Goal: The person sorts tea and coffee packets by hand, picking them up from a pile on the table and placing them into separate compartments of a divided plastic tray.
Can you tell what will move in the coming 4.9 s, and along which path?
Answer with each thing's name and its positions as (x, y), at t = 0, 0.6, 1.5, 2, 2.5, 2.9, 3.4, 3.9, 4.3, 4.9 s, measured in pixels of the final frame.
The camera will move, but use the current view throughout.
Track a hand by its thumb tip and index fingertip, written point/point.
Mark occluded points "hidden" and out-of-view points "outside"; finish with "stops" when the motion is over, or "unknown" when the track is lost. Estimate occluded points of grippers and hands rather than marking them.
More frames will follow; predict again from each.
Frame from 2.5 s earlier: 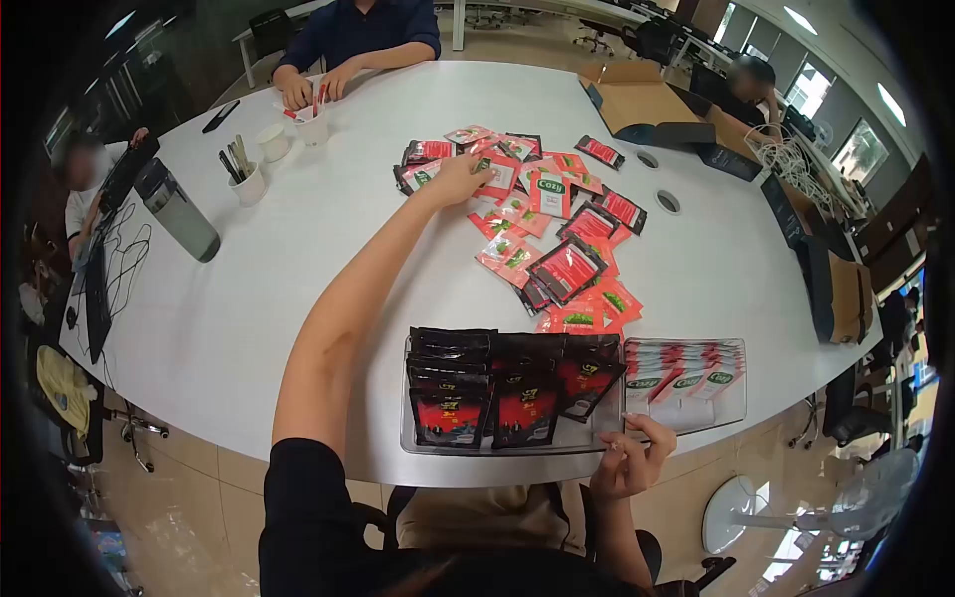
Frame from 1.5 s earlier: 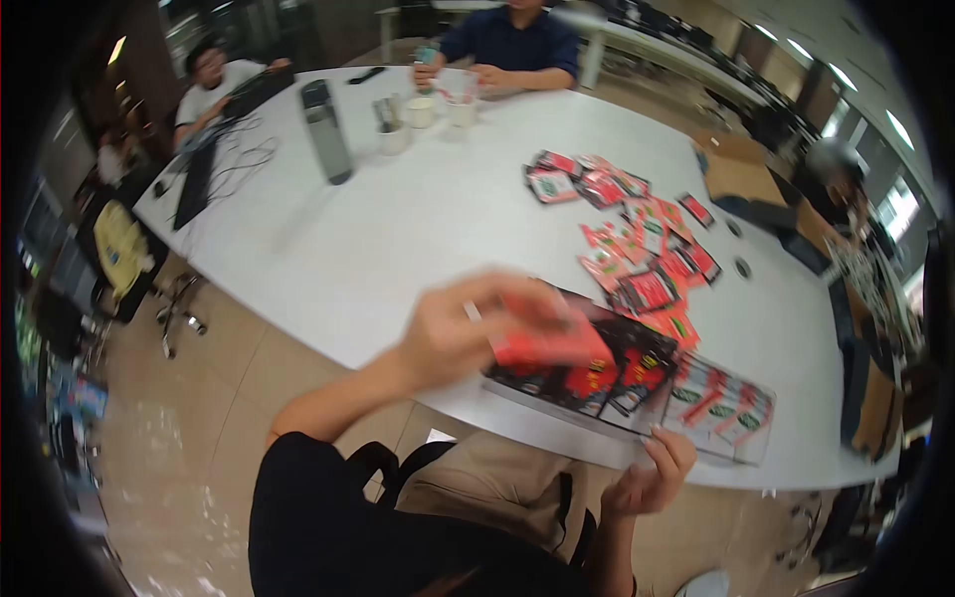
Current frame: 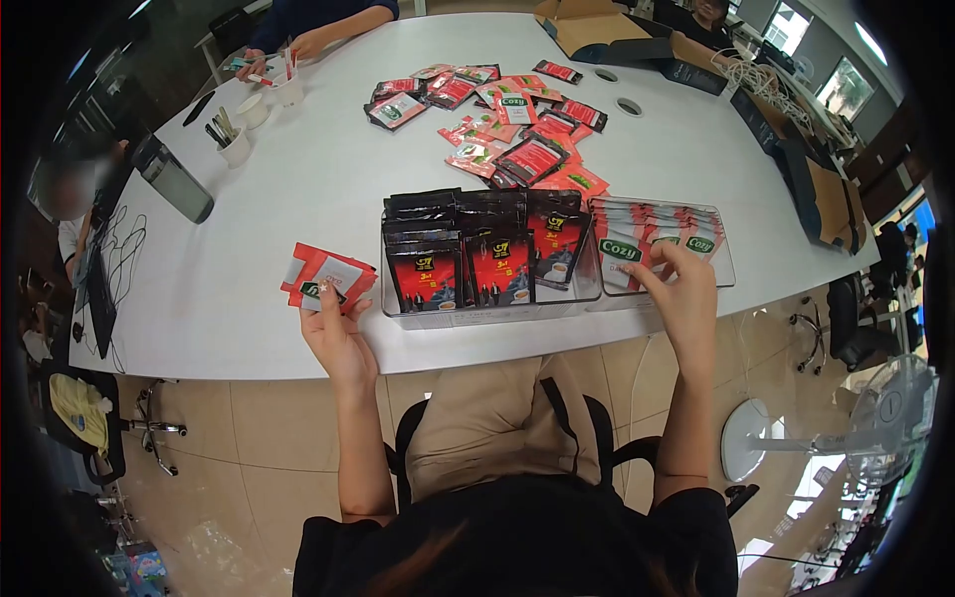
red Cozy tea packet: (331, 278) (332, 276) (345, 324) (533, 365) (651, 268) (687, 251) (719, 257) (666, 262) (657, 258) (657, 258)
red Cozy tea packet: (321, 291) (321, 289) (329, 337) (513, 373) (420, 326) (326, 279) (329, 282) stops
left hand: (320, 287)/(323, 269) (320, 284)/(324, 271) (340, 337)/(332, 323) (515, 382)/(518, 350) (411, 333)/(414, 319) (312, 285)/(317, 271) (312, 287)/(322, 273) (318, 287)/(328, 270) stops
right hand: (635, 270)/(654, 263) (618, 292)/(624, 294) (613, 282)/(620, 265) (556, 368)/(547, 345) (658, 288)/(677, 267) (685, 270)/(695, 251) (709, 252)/(727, 236) (691, 253)/(696, 241) (660, 269)/(668, 283) (641, 299)/(633, 290)

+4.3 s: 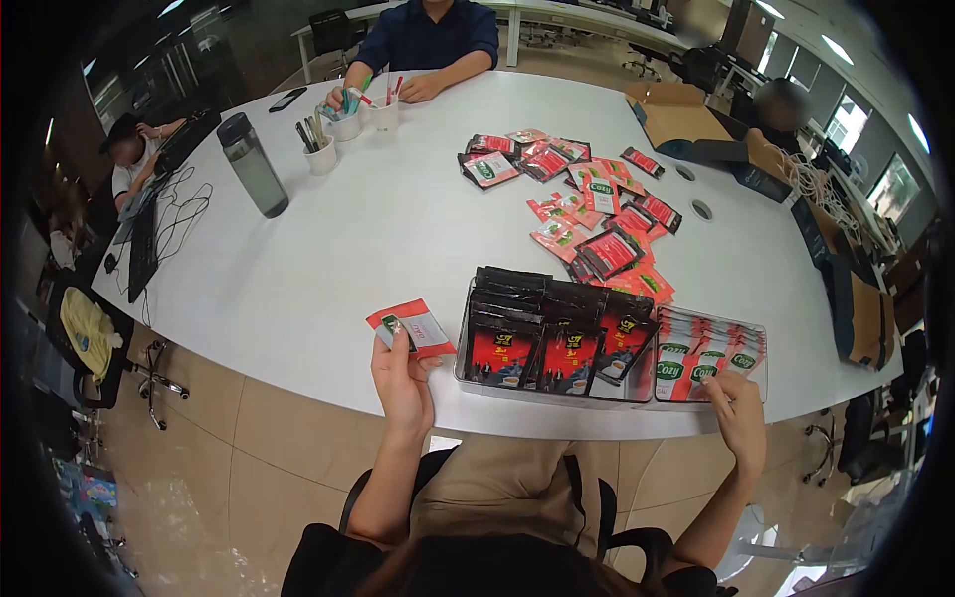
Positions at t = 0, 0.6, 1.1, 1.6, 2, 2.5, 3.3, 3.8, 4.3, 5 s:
red Cozy tea packet: (410, 330) (410, 329) (408, 329) (410, 327) (438, 370) (559, 391) (705, 397) (753, 387) (740, 368) (743, 366)
left hand: (394, 328)/(407, 319) (397, 330)/(408, 320) (397, 328)/(407, 316) (401, 331)/(405, 319) (429, 369)/(381, 352) (545, 420)/(511, 353) unknown
right hand: (706, 381)/(708, 393) (685, 408)/(679, 397) (681, 399)/(673, 381) (690, 400)/(681, 388) (640, 414)/(654, 375) (589, 389)/(607, 338) (710, 410)/(726, 398) (760, 405)/(772, 396) (747, 388)/(753, 372) (748, 389)/(751, 373)

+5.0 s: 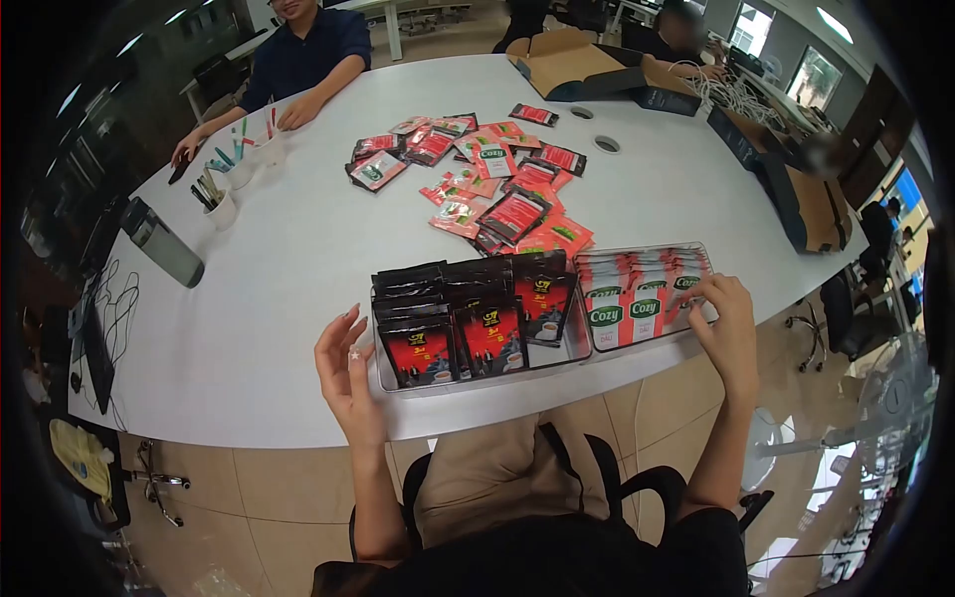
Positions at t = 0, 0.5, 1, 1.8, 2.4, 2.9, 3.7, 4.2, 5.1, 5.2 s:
left hand: (352, 349)/(341, 313) (352, 349)/(343, 314) (356, 349)/(343, 316) (358, 511)/(399, 454) (743, 535)/outside (390, 339)/(420, 325) (455, 200)/(444, 170) (466, 190)/(466, 165) (480, 150)/(478, 132) (485, 151)/(479, 132)
right hand: (699, 311)/(697, 294) (655, 344)/(652, 339) (626, 354)/(613, 325) (663, 325)/(654, 323) (658, 321)/(656, 322) (637, 326)/(641, 331) (635, 326)/(629, 336) stops

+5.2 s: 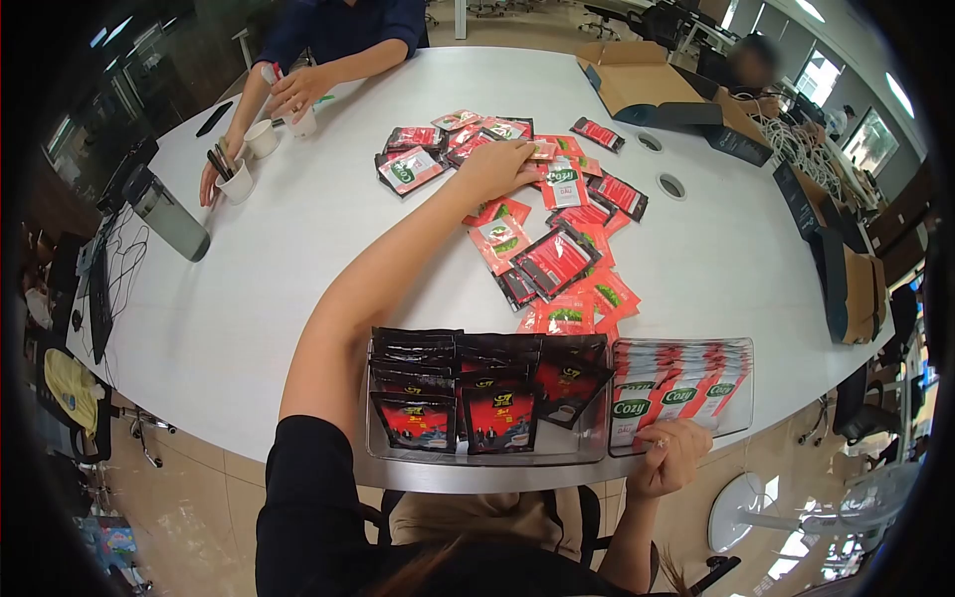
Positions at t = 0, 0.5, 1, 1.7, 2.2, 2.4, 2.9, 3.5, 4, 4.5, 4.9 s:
pink Cozy tea packet: hidden hidden hidden hidden hidden (472, 202) (324, 427) (665, 475) (632, 434) (632, 426) (632, 426)
pink Cozy tea packet: hidden hidden hidden hidden hidden hidden (350, 459) (479, 506) (395, 450) (403, 460) (519, 530)
pink Cozy tea packet: hidden hidden hidden hidden hidden hidden (290, 434) (462, 502) (342, 431) (350, 442) (492, 530)
red tea packet with green leaf print: hidden hidden (566, 149) (504, 212) (505, 208) (500, 217) stops
red and white Cozy tea packet: (563, 184) (601, 217) stops
left hand: (537, 172)/(534, 146) (558, 200)/(546, 160) (561, 182)/(573, 166) (483, 284)/(511, 227) (479, 235)/(510, 207) (445, 213)/(451, 187) (305, 472)/(301, 436) (454, 520)/(463, 486) (338, 453)/(337, 421) (344, 459)/(348, 435) (493, 526)/(492, 513)
right hand: (658, 434)/(645, 437) (658, 435)/(647, 438) (658, 435)/(650, 439) (659, 437)/(650, 442) (661, 435)/(650, 443) (663, 437)/(650, 442) (616, 503)/(625, 491) (690, 488)/(701, 475) (652, 444)/(657, 429) (613, 465)/(625, 437) (563, 539)/(579, 522)

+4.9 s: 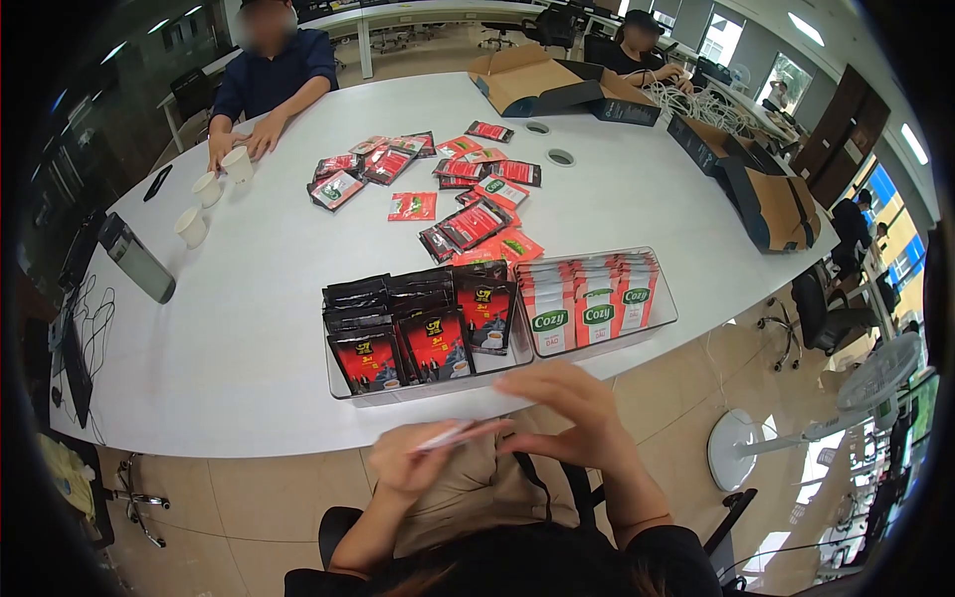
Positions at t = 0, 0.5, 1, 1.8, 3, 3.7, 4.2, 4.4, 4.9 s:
pink Cozy tea packet: (475, 433) (632, 307) (645, 288) (617, 313) (592, 317) stops
pink Cozy tea packet: (451, 437) (462, 396) (461, 399) stops
left hand: (451, 435)/(445, 418) (467, 402)/(452, 398) (468, 406)/(459, 390) (472, 406)/(464, 385) stops
right hand: (511, 421)/(511, 388) (642, 313)/(654, 294) (644, 298)/(672, 258) (632, 300)/(643, 289) (591, 325)/(593, 313) (599, 319)/(600, 289) (594, 320)/(596, 293) (600, 318)/(607, 294) (600, 308)/(606, 281)

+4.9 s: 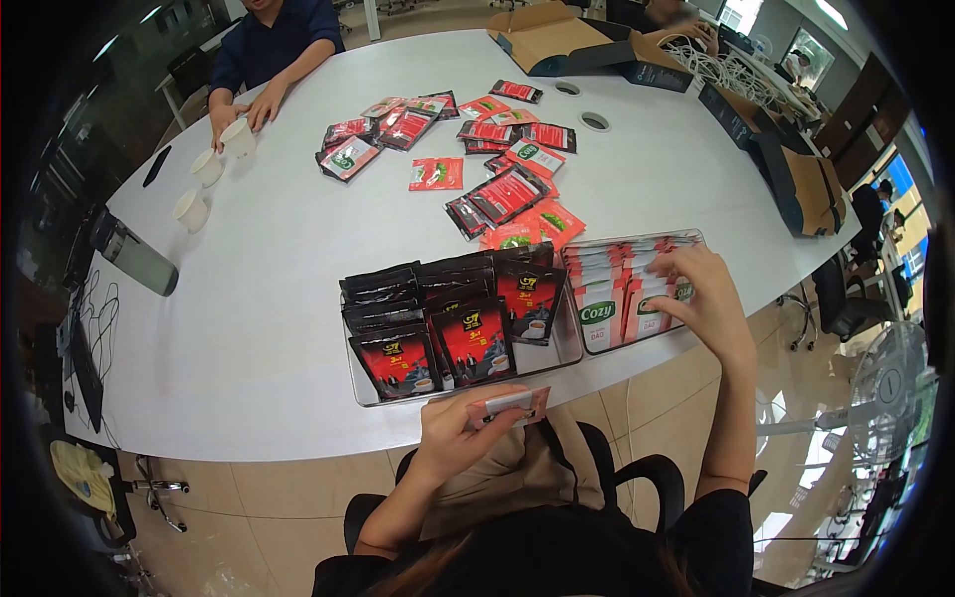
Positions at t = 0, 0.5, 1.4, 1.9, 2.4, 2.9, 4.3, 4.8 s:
pink Cozy tea packet: (507, 409) (511, 408) (519, 412) (549, 401) (612, 377) (696, 289) (688, 288) (688, 288)
left hand: (518, 414)/(514, 385) (519, 414)/(517, 386) (520, 417)/(523, 391) (557, 422)/(549, 395) (591, 392)/(612, 368) (583, 386)/(596, 376) stops
right hand: (653, 300)/(661, 271) (621, 365)/(602, 332) (629, 351)/(622, 327) (577, 399)/(580, 371) (635, 392)/(646, 359) (725, 280)/(726, 268) (634, 367)/(619, 327) (623, 354)/(635, 331)

